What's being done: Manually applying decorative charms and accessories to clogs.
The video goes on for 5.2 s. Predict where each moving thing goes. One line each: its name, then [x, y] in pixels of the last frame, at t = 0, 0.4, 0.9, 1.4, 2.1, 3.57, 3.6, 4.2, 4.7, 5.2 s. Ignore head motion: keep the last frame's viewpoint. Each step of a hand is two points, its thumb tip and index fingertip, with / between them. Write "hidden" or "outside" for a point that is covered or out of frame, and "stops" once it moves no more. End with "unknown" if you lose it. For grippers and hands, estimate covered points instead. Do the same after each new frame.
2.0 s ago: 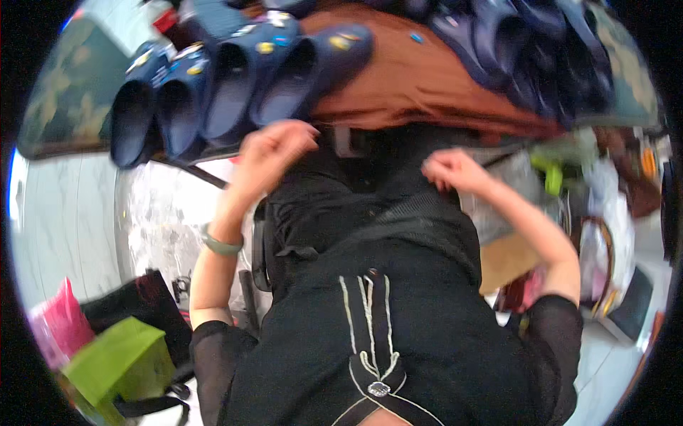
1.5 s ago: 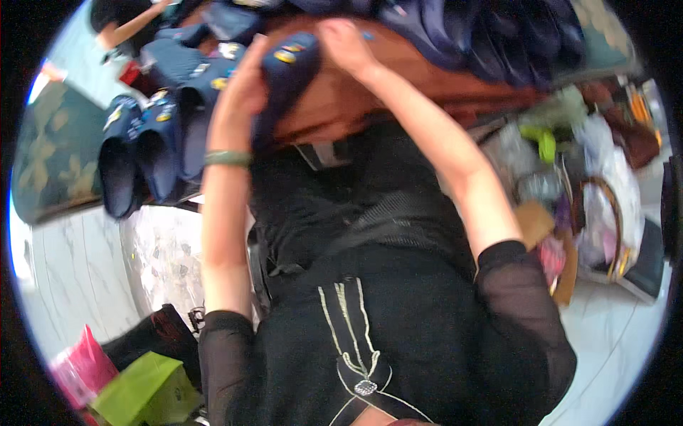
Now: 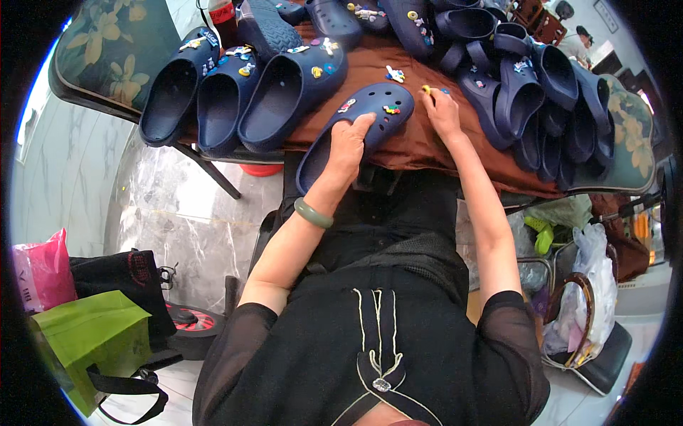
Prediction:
red and white oblong charm: [347, 105] [345, 102] [346, 97] [342, 101] [350, 101] [350, 97] [350, 97] [355, 93] hidden hidden
left hand: [373, 113]/[378, 113] [369, 109]/[372, 105] [362, 102]/[365, 103] [367, 111]/[370, 110] [380, 121]/[382, 106] [373, 112]/[376, 119] [374, 112]/[377, 118] [375, 114]/[379, 120] [378, 115]/[382, 119] [383, 100]/[386, 94]
right hand: [422, 91]/[427, 91] [384, 110]/[376, 93] [382, 95]/[376, 93] [418, 75]/[416, 77] [356, 101]/[348, 99] [352, 97]/[349, 99] [353, 97]/[350, 100] [356, 90]/[356, 92] [358, 93]/[358, 94] [366, 86]/[357, 87]

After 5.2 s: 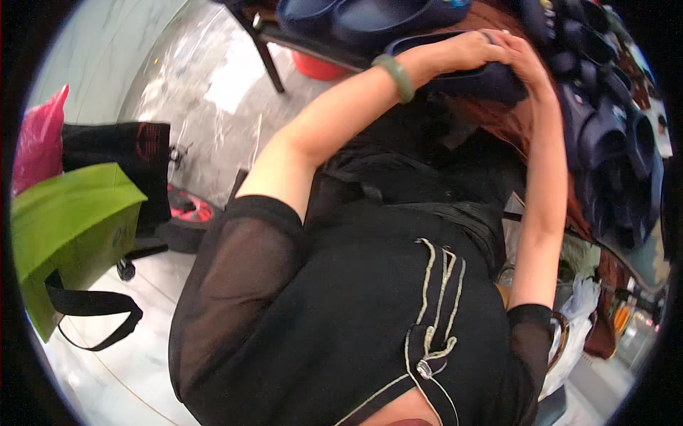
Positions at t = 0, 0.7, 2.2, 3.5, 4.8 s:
navy blue clog: [464, 70] [468, 70] [460, 75] [474, 57] [479, 62]
left hand: [504, 63]/[507, 59] [507, 68]/[514, 70] [485, 67]/[485, 62] [485, 17]/[487, 14] [351, 178]/[340, 172]
right hand: [489, 40]/[477, 36] [501, 40]/[489, 37] [489, 53]/[484, 46] [525, 176]/[532, 173] [446, 311]/[441, 303]

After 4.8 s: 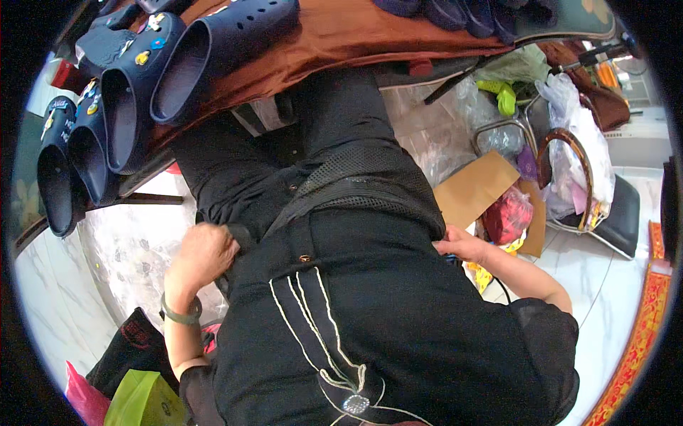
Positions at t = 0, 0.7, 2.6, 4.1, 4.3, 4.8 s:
left hand: [232, 245]/[224, 248] [340, 211]/[335, 143] [378, 211]/[388, 143] [261, 148]/[258, 141] [263, 146]/[262, 138] [264, 152]/[264, 142]
right hand: [430, 246]/[422, 242] [429, 225]/[420, 188] [498, 241]/[487, 223] outside unknown

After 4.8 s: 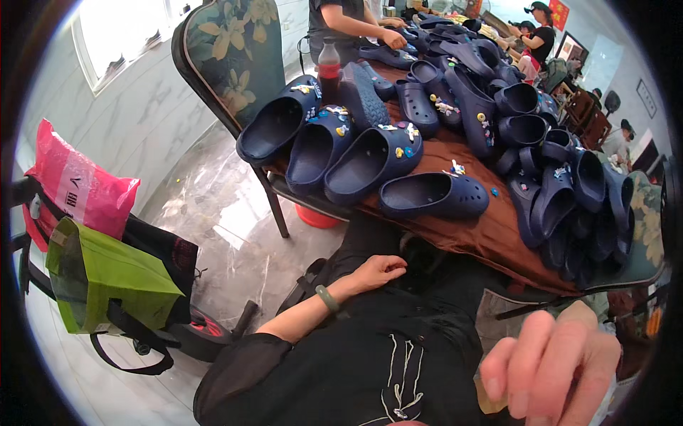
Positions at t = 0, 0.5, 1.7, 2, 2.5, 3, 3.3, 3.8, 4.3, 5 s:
navy blue clog: [434, 196] [434, 196] [434, 196] [434, 196] [433, 194] [433, 205] [432, 203] [433, 204] [422, 209] [407, 200]
red and white oblong charm: [449, 174] [449, 174] [449, 174] [449, 174] [451, 175] [447, 185] [450, 181] [460, 175] [504, 205] [501, 208]
left hand: [402, 271]/[404, 266] [405, 269]/[407, 264] [403, 269]/[403, 265] [391, 223]/[395, 231] [451, 190]/[454, 185] [447, 201]/[451, 193] [445, 198]/[448, 191] [443, 189]/[446, 182] [440, 207]/[443, 210] [422, 192]/[428, 193]

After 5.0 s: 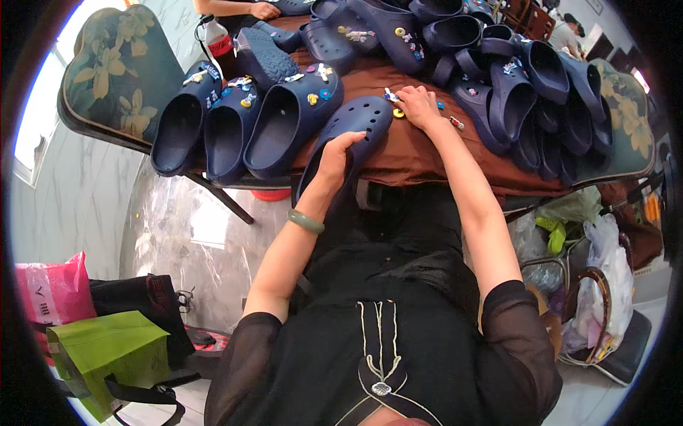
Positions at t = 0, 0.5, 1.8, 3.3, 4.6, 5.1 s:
navy blue clog: [344, 147] [346, 148] [345, 159] [348, 158] [352, 168] [350, 167]
white and blue bunny charm: [392, 96] [372, 107] [368, 119] [381, 115] [385, 141] [382, 140]
left hand: [356, 133]/[364, 132] [362, 137]/[370, 136] [369, 150]/[376, 142] [372, 146]/[379, 146] [369, 181]/[380, 156] [370, 181]/[378, 160]
right hand: [398, 103]/[398, 97] [394, 110]/[387, 99] [399, 128]/[386, 116] [395, 110]/[396, 110] [398, 137]/[398, 127] [393, 137]/[390, 116]

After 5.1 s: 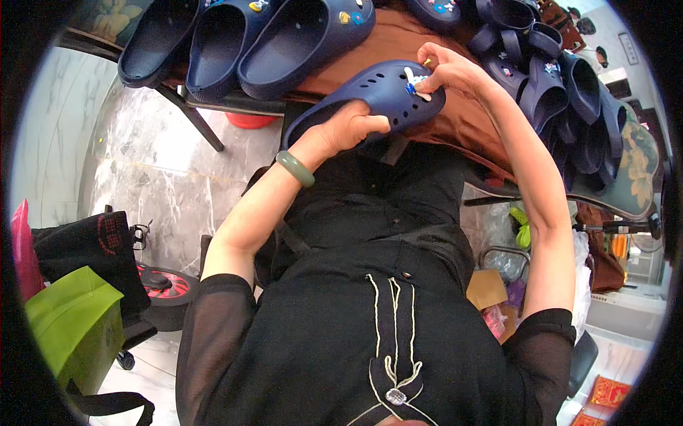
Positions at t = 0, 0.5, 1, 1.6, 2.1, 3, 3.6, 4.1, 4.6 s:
navy blue clog: [366, 104] [364, 112] [367, 109] [362, 111] [362, 123] [366, 133] [361, 107] [382, 83] [366, 85]
white and blue bunny charm: [415, 84] [421, 83] [426, 69] [423, 85] [427, 99] [425, 120] [416, 84] [447, 74] hidden
round yellow charm: [428, 63] [428, 63] [428, 63] [428, 63] [428, 63] [428, 63] [428, 63] [419, 63] [405, 62]
left hand: [392, 126]/[402, 105] [393, 106]/[413, 84] [400, 100]/[419, 84] [397, 105]/[417, 89] [401, 134]/[408, 126] [396, 154]/[408, 130] [370, 108]/[383, 100] [413, 105]/[416, 78] [409, 108]/[419, 76]
right hand: [420, 86]/[421, 63] [431, 93]/[430, 75] [438, 77]/[437, 72] [441, 103]/[434, 79] [441, 116]/[438, 95] [424, 123]/[432, 97] [434, 66]/[432, 62] [442, 63]/[444, 55] [411, 67]/[414, 59]

